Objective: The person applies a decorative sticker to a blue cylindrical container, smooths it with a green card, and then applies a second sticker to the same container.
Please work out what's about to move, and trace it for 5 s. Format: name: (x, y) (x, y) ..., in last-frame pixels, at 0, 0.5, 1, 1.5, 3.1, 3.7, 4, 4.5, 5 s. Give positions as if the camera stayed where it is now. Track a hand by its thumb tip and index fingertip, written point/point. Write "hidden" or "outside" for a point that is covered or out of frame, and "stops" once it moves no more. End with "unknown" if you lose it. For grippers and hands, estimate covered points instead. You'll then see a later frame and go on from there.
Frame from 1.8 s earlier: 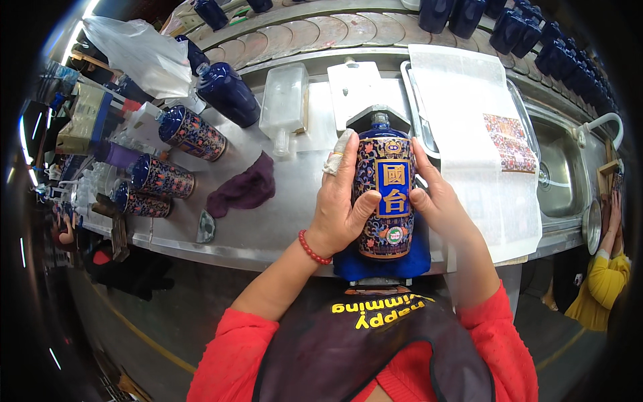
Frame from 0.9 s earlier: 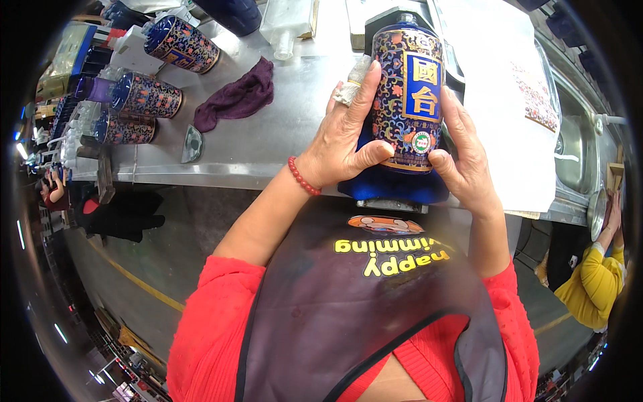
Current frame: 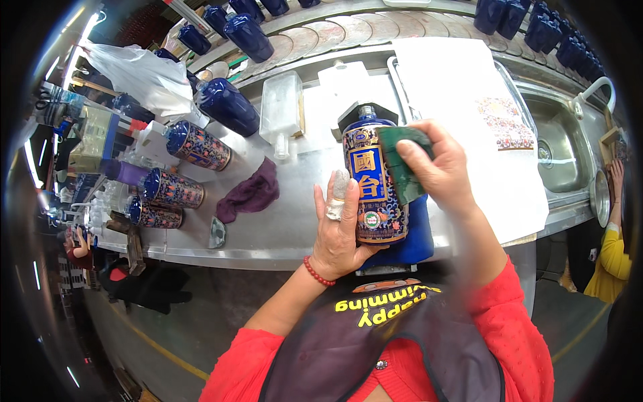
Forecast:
green scraper card: (406, 161) (427, 154) (437, 168) (439, 170) (444, 186) (446, 188) (440, 193) (445, 194) (425, 231)
left hand: (387, 244)/(354, 181) (381, 248)/(345, 186) (396, 234)/(389, 162) (398, 209)/(399, 150) (390, 236)/(385, 184) (382, 234)/(392, 200) (376, 228)/(403, 211) (371, 238)/(393, 224) (379, 238)/(370, 190)
right hand: (412, 136)/(410, 129) (428, 136)/(424, 130) (435, 154)/(430, 144) (440, 157)/(434, 148) (446, 168)/(440, 157) (448, 172)/(441, 161) (443, 176)/(438, 162) (445, 181)/(442, 166) (414, 240)/(394, 224)

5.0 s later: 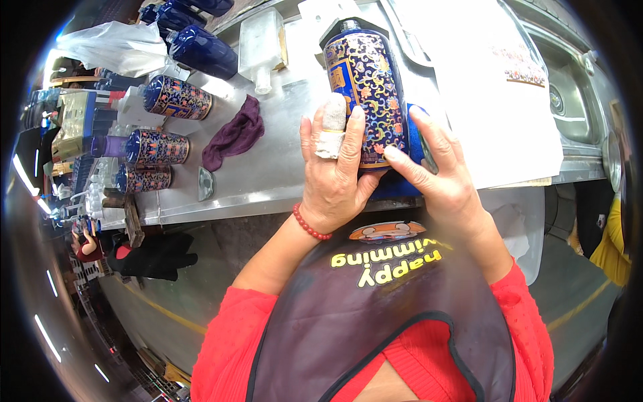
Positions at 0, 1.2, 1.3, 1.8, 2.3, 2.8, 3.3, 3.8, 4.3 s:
green scraper card: (430, 159) hidden hidden (436, 172) (432, 174) (424, 173) (427, 171) (424, 162) (425, 159)
left hand: (377, 170)/(361, 110) (377, 170)/(364, 106) (381, 169)/(365, 106) (383, 174)/(352, 123) (384, 171)/(372, 147) (380, 169)/(367, 145) (376, 164)/(365, 144) (377, 163)/(366, 140) (375, 162)/(367, 136)
right hand: (417, 171)/(392, 149) (411, 161)/(419, 147) (411, 162)/(418, 147) (436, 174)/(428, 141) (432, 177)/(422, 146) (425, 175)/(415, 146) (428, 174)/(424, 143) (425, 197)/(418, 177) (419, 205)/(419, 179)

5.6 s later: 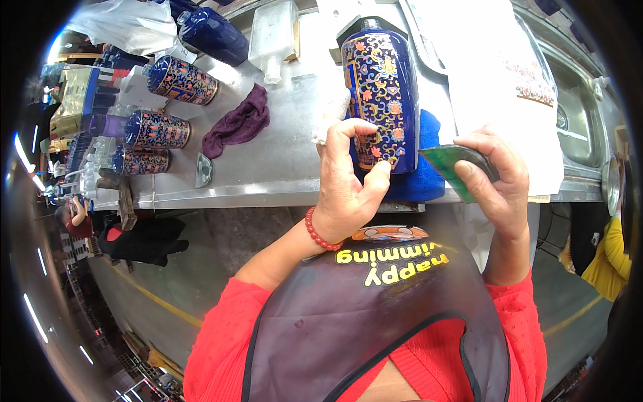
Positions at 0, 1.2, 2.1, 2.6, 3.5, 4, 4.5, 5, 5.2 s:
green scraper card: (459, 169) (452, 157) (435, 140) (443, 133) (434, 112) (436, 61) (443, 71) (454, 160) (456, 159)
left hand: (383, 166)/(368, 128) (381, 180)/(391, 155) (383, 167)/(363, 86) (378, 64)/(373, 36) (368, 46)/(367, 35) (357, 29)/(360, 31) (384, 174)/(348, 88) (386, 177)/(383, 133) (379, 164)/(400, 151)
right hand: (457, 166)/(457, 144) (458, 142)/(450, 123) (431, 129)/(431, 114) (443, 124)/(442, 104) (432, 96)/(430, 83) (426, 45)/(427, 34) (440, 60)/(443, 45) (450, 167)/(447, 149) (451, 169)/(452, 150)

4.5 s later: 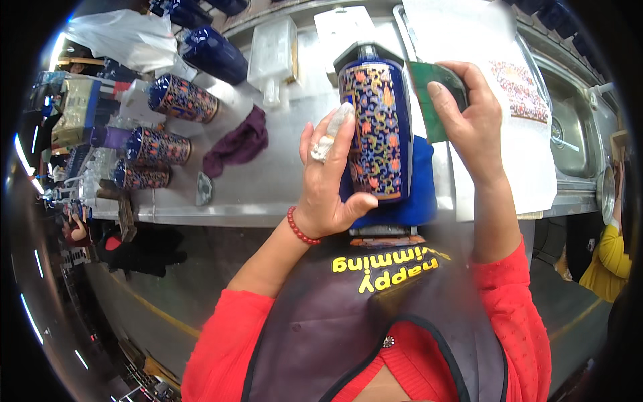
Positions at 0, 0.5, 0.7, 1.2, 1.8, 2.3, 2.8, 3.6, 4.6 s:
green scraper card: (437, 98) (445, 187) (448, 184) (451, 175) (447, 172) (407, 216) (413, 232) (422, 189) (409, 215)
left hand: (377, 202)/(344, 117) (380, 201)/(377, 160) (373, 189)/(393, 177) (371, 189)/(393, 166) (383, 196)/(414, 182) (383, 192)/(368, 130) (393, 197)/(340, 120) (394, 195)/(341, 117) (397, 193)/(343, 116)
right hand: (434, 88)/(437, 72) (441, 193)/(439, 177) (443, 193)/(444, 177) (444, 184)/(448, 168) (444, 181)/(449, 166) (422, 218)/(413, 209) (420, 221)/(405, 210) (431, 193)/(421, 178) (405, 220)/(406, 207)

